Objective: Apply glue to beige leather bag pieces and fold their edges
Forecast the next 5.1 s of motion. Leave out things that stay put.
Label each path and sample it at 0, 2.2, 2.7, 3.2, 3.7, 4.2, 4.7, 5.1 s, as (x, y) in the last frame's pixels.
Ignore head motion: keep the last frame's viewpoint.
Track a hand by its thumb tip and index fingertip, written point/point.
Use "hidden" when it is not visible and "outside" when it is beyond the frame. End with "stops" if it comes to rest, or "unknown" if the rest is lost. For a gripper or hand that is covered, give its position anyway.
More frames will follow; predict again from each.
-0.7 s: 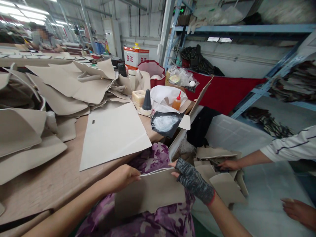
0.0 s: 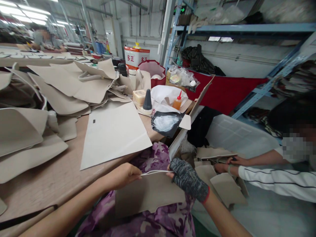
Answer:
beige leather bag panel: (60, 101) (60, 101) (52, 96) (70, 121) (113, 173) (128, 183) (130, 183) (128, 185)
left hand: (143, 177)/(136, 185) (109, 125)/(110, 123) (71, 109)/(71, 109) (71, 139)/(83, 132) (115, 190)/(116, 175) (108, 165)/(95, 154) (136, 174)/(130, 177) (142, 175)/(139, 185)

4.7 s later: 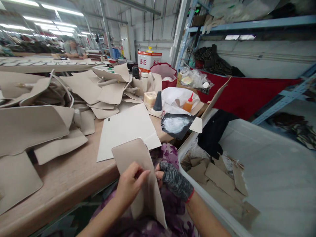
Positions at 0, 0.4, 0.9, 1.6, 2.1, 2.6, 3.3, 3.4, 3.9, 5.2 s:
beige leather bag panel: (141, 176) (138, 178) (137, 177) (138, 177) (141, 175) (141, 172) (145, 168) (145, 167) (151, 174) (150, 196)
left hand: (145, 170)/(139, 172) (151, 171)/(147, 181) (150, 174)/(148, 183) (147, 174)/(146, 182) (148, 175)/(147, 184) (145, 169)/(144, 178) (146, 166)/(146, 175) (149, 165)/(148, 174) (140, 154)/(144, 148) (152, 178)/(154, 183)
right hand: (154, 174)/(156, 177) (151, 174)/(154, 178) (151, 176)/(154, 179) (155, 173)/(156, 176) (155, 165)/(154, 164) (155, 182)/(152, 174) (163, 175)/(160, 170) (157, 178)/(156, 167) (176, 166)/(165, 161) (170, 177)/(167, 176)

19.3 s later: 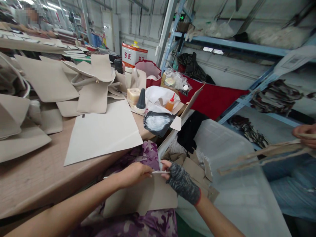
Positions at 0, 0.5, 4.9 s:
beige leather bag panel: (93, 97) (93, 97) (75, 105)
left hand: (150, 176)/(150, 179) (151, 174)/(149, 179) (70, 111)/(57, 108)
right hand: (164, 172)/(160, 164) (161, 172)/(162, 173) unknown

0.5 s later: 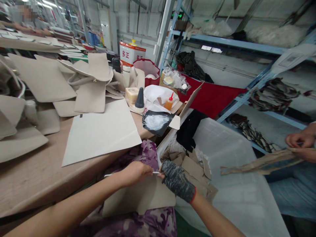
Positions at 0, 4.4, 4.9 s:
beige leather bag panel: (91, 97) (72, 105) (102, 121)
left hand: (149, 174)/(148, 178) (67, 111)/(54, 108) (92, 129)/(91, 126)

